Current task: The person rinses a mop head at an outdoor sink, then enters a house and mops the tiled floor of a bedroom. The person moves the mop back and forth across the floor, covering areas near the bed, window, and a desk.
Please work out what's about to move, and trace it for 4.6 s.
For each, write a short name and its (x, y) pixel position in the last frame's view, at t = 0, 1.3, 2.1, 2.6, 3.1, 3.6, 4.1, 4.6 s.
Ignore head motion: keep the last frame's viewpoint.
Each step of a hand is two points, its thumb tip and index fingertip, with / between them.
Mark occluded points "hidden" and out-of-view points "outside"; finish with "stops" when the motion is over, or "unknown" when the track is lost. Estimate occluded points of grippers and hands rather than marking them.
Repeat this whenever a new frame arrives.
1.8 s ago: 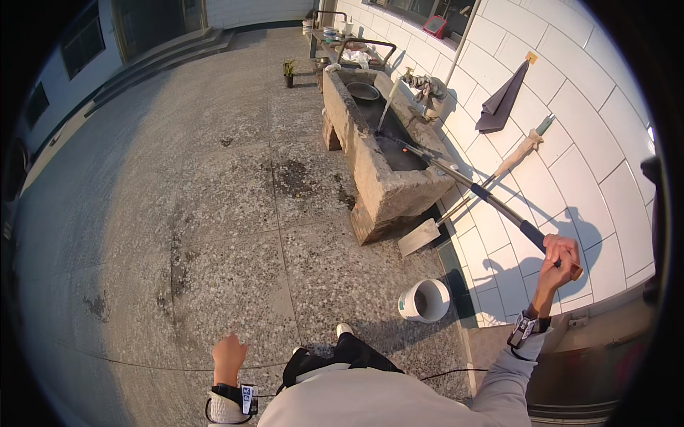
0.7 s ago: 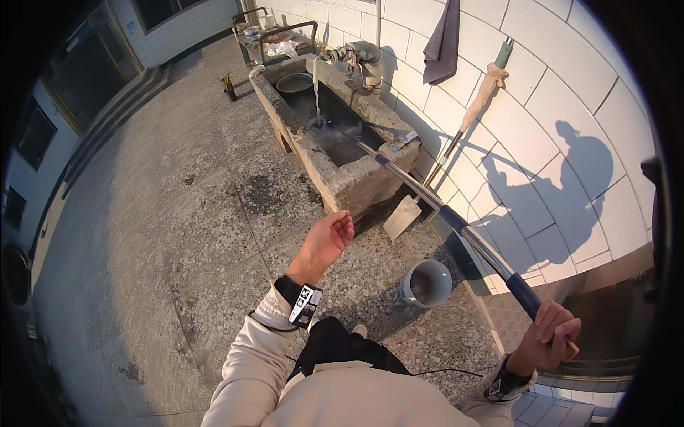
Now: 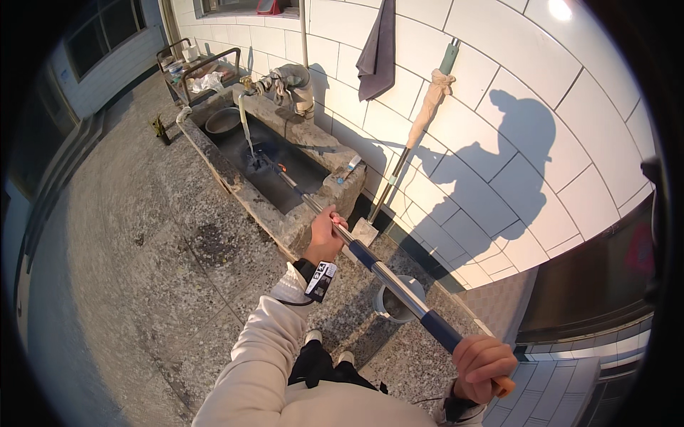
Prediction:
mop with steel pole, navy head and orange tip: (347, 238) (317, 219) (347, 212) (439, 268) (385, 239) (354, 196) (375, 260) (388, 293)
left hand: (331, 204)/(329, 214) (304, 186)/(305, 194) (323, 184)/(324, 190) (378, 223)/(379, 232) (353, 208)/(355, 214) (331, 174)/(334, 181) (334, 199)/(326, 211) (330, 208)/(324, 219)
right hand: (483, 374)/(472, 374) (447, 344)/(444, 348) (493, 295)/(487, 300) (585, 356)/(593, 355) (539, 344)/(533, 348) (548, 288)/(541, 292) (539, 420)/(524, 421) outside

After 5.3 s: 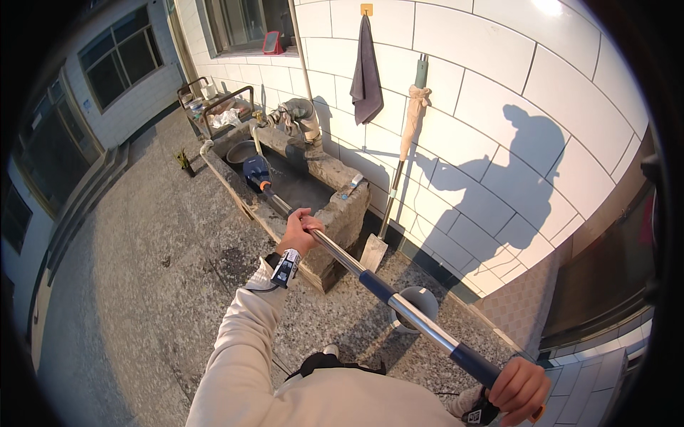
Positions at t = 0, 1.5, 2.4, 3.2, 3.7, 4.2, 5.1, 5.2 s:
mop with steel pole, navy head and orange tip: (342, 256) (355, 256) (333, 259) (333, 267) (331, 278) (339, 280) (221, 343) (200, 358)
left hand: (309, 210)/(299, 224) (326, 209)/(322, 219) (293, 216)/(289, 230) (287, 221)/(284, 237) (303, 240)/(297, 255) (316, 243)/(308, 259) (201, 334)/(204, 345) (191, 357)/(194, 367)
right hand: (537, 425)/(508, 421) outside (533, 425)/(502, 426) (520, 409)/(511, 414) (507, 401)/(503, 403) (525, 398)/(512, 404) (339, 359)/(346, 355) (276, 348)/(279, 344)

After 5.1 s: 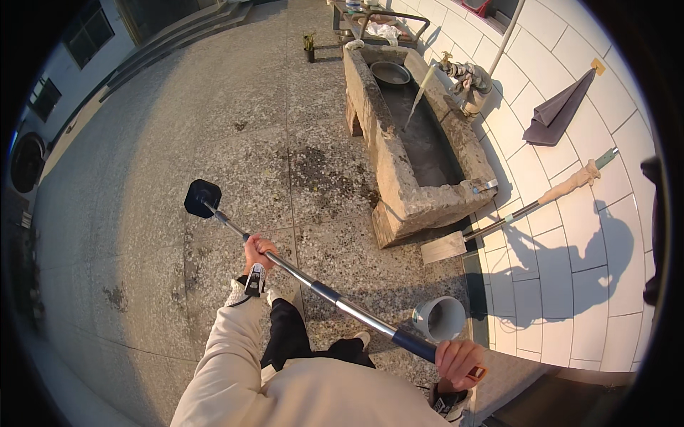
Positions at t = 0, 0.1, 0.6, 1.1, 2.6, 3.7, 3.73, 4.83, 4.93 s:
mop with steel pole, navy head and orange tip: (299, 275) (255, 273) (175, 260) (139, 177) (143, 60) (162, 30) (162, 30) (169, 18) (169, 17)
left hand: (259, 234)/(255, 248) (228, 248)/(226, 262) (175, 303)/(173, 306) (144, 249)/(141, 246) (132, 84)/(131, 83) (154, 43)/(153, 43) (154, 43)/(154, 43) (160, 31)/(160, 30) (160, 32)/(160, 31)
right hand: (457, 382)/(459, 379) (410, 347)/(412, 342) (205, 163)/(205, 161) (151, 99)/(149, 100) (170, 29)/(170, 29) (184, 10)/(185, 10) (185, 9)/(185, 9) (187, 2)/(187, 2) (186, 1)/(186, 1)

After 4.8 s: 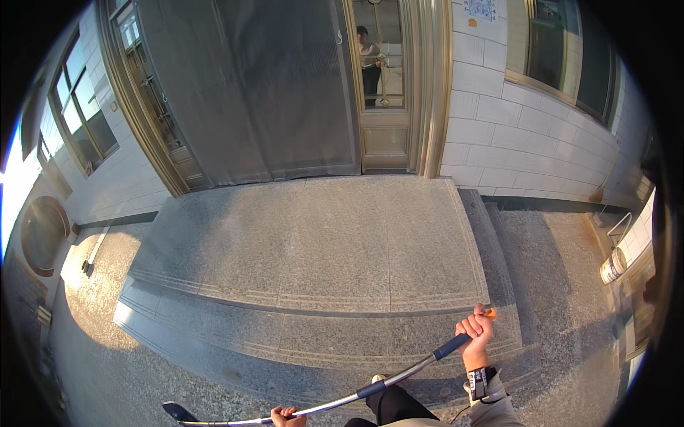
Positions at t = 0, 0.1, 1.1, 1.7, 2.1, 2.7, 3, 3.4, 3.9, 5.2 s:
mop with steel pole, navy head and orange tip: (337, 404) (331, 383) (250, 151) (219, 138) (234, 118) (284, 72) (275, 74) (279, 67) (281, 63) (354, 46)
gray striped mesh door curtain: (267, 91) (267, 91) (267, 91) (267, 91) (279, 63) (342, 47) (336, 49) hidden hidden hidden
left hand: (276, 407)/(279, 416) (269, 398)/(271, 406) (219, 220)/(216, 220) (202, 147)/(202, 147) (230, 124)/(229, 124) (276, 79)/(276, 79) (278, 78)/(277, 78) (285, 72)/(283, 73) (290, 69)/(289, 68) (362, 50)/(361, 50)
right hand: (477, 315)/(479, 314) (461, 281)/(463, 280) (326, 68)/(329, 69) (246, 30)/(241, 34) (247, 71)/(245, 71) (305, 29)/(307, 27) (319, 26)/(321, 24) (333, 38)/(335, 32) (352, 38)/(354, 34) (384, 22)/(382, 20)

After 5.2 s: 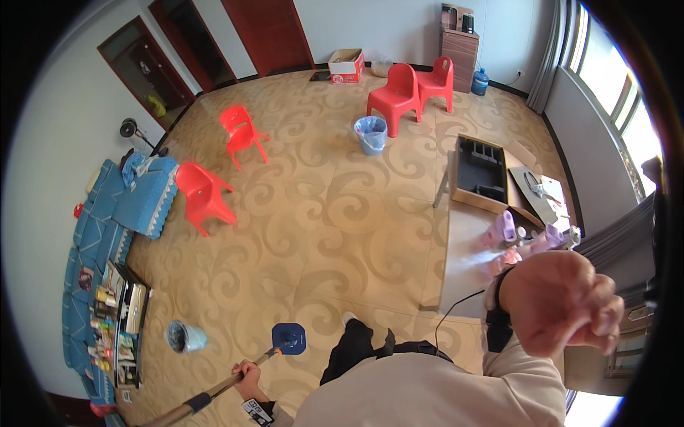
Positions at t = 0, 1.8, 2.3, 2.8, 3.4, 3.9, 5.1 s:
mop with steel pole, navy head and orange tip: (208, 396) (232, 93) (233, 76) (232, 63) (234, 54) (244, 48) (252, 50)
red wooden door with brass handle: (267, 32) (267, 32) (267, 32) (267, 32) (267, 32) (285, 17) (281, 17)
left hand: (230, 366)/(232, 373) (248, 90)/(249, 90) (247, 76)/(247, 76) (243, 63)/(243, 63) (245, 54)/(245, 54) (250, 48)/(250, 48) (255, 49)/(256, 50)

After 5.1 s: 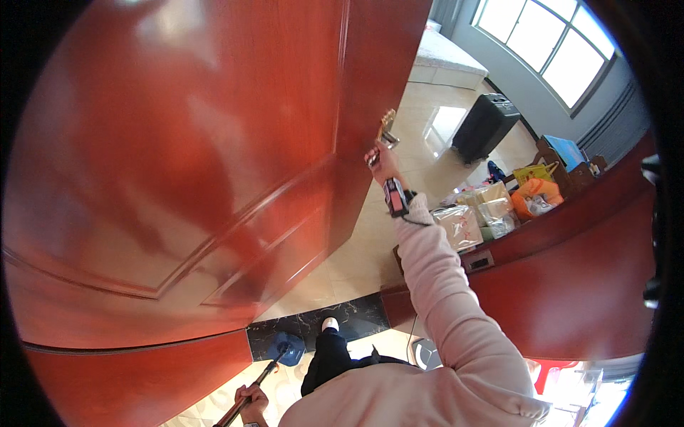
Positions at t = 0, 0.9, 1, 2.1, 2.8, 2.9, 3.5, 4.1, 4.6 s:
mop with steel pole, navy head and orange tip: (240, 406) (295, 313) (297, 292) (290, 109) (373, 75) (391, 74) (475, 43) (507, 59) (517, 65)
red wooden door with brass handle: (230, 160) (181, 163) (181, 163) hidden hidden hidden hidden hidden hidden
left hand: (239, 387)/(243, 391) (260, 309)/(263, 313) (267, 281)/(267, 287) (312, 113)/(311, 115) (372, 80)/(370, 79) (387, 75)/(384, 76) (440, 78)/(441, 81) (428, 72)/(429, 73) (492, 71)/(492, 72)
right hand: (377, 141)/(377, 145) (413, 259)/(410, 263) (427, 277)/(425, 278) (452, 220)/(450, 221) (441, 44)/(440, 43) (443, 32)/(443, 30) (485, 42)/(485, 46) (515, 56)/(515, 58) (526, 63)/(525, 64)

